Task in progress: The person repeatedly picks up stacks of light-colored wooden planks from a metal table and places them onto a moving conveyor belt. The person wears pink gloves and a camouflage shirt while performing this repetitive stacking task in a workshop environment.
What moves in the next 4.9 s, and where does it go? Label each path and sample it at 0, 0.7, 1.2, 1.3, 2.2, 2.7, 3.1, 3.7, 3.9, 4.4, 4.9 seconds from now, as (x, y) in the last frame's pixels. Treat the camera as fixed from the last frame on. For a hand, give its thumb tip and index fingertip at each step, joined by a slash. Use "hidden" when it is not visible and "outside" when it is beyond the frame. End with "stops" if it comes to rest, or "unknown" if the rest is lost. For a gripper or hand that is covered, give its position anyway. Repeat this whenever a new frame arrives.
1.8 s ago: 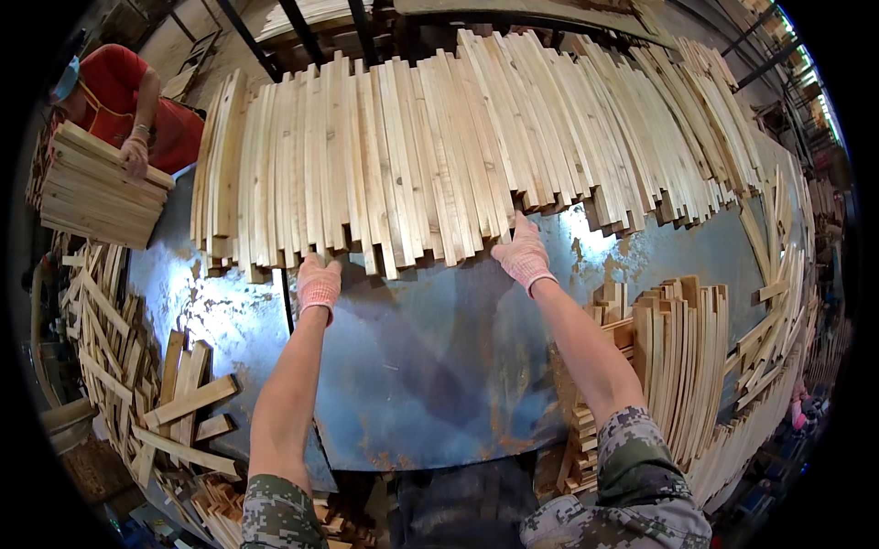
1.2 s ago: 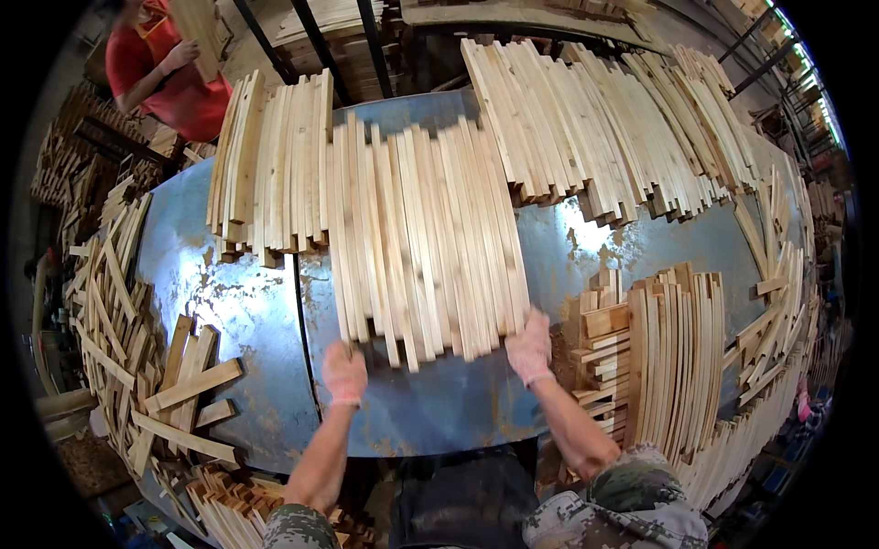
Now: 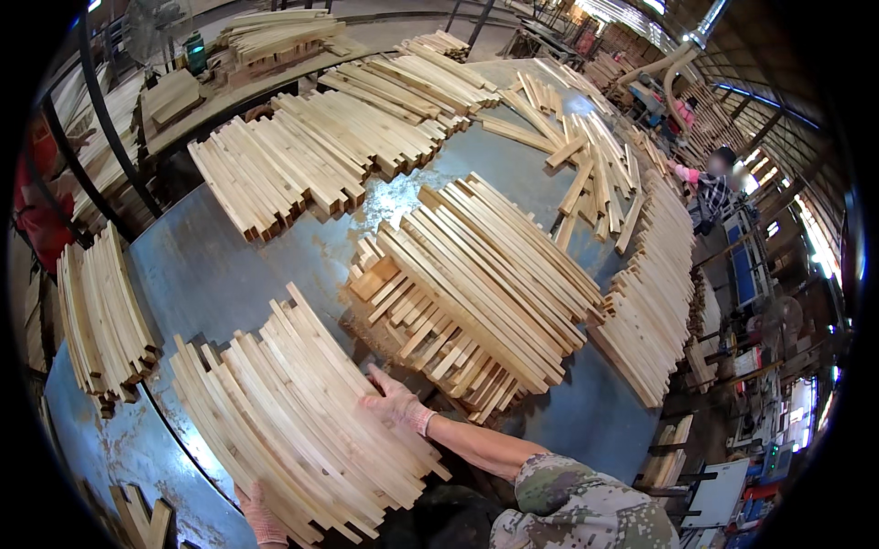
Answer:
bundle of light wooden planks: (305, 419) (321, 459) hidden hidden hidden hidden hidden hidden hidden hidden hidden
left hand: (256, 485)/(240, 471) (296, 536)/(287, 525) outside outside unknown
right hand: (360, 401)/(371, 364) (373, 432)/(373, 407) (319, 538)/(286, 514) outside unknown

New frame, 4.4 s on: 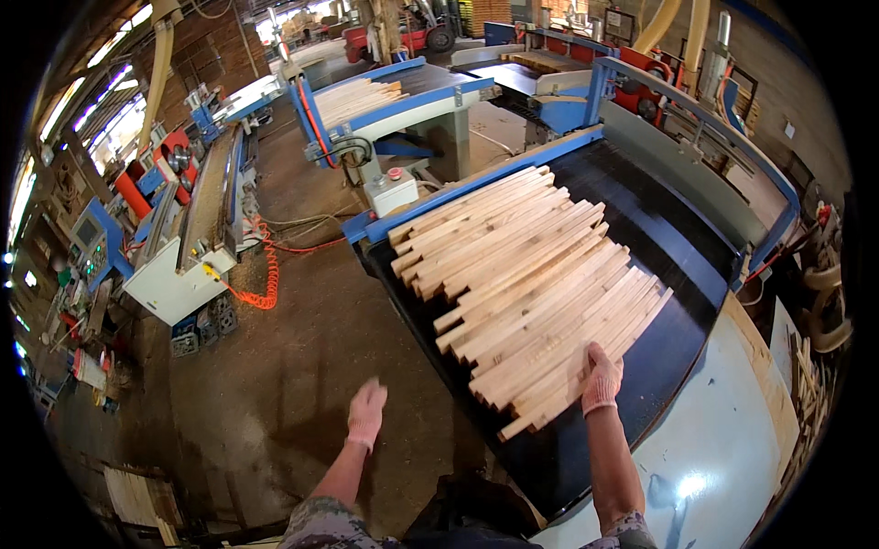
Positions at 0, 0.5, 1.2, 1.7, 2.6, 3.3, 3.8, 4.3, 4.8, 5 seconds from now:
bundle of light wooden planks: (556, 329) (552, 315) (558, 309) stops
left hand: (380, 391)/(378, 383) (406, 511)/(409, 516) (505, 478)/(491, 479) outside/(546, 542) outside unknown
right hand: (593, 344)/(608, 343) (596, 344)/(601, 359) outside outside outside unknown

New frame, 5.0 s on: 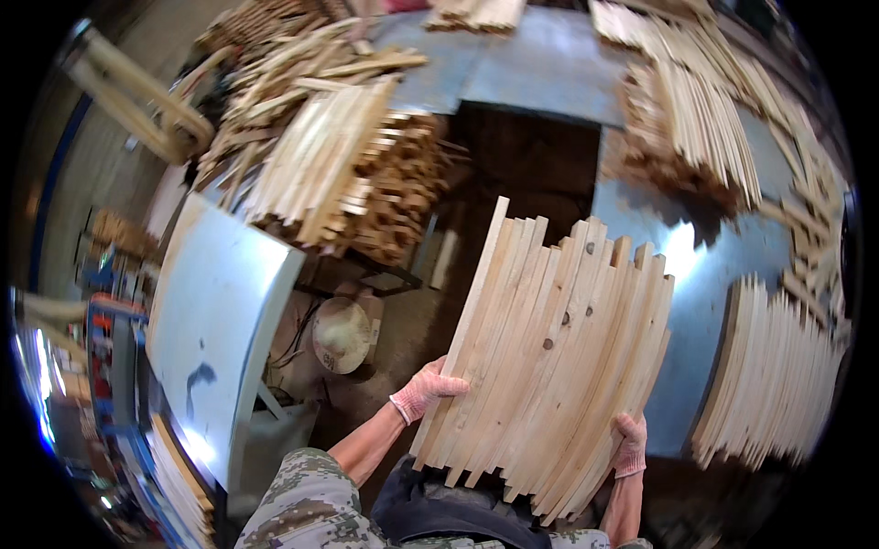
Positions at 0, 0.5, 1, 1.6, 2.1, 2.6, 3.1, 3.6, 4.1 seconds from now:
bundle of light wooden planks with dark knots: (543, 360) (321, 326) (232, 380) (202, 387) (194, 426) (190, 427) (192, 446) stops
narrow bunch of light wooden planks: hidden hidden hidden hidden hidden (168, 417) (175, 414) (171, 399) (169, 395)
left hand: (469, 388)/(473, 362) (273, 391)/(283, 363) (202, 420)/(221, 414) (182, 416)/(178, 427) (184, 455)/(179, 456) (182, 449)/(175, 444) (182, 450)/(175, 446) (175, 455)/(168, 451) outside
right hand: (624, 418)/(621, 397) (420, 323)/(430, 286) (239, 330)/(249, 312) (189, 351)/(198, 338) (174, 400)/(182, 387) (167, 413)/(156, 385) (170, 419)/(160, 403) (165, 406)/(155, 385) (182, 429)/(177, 407)

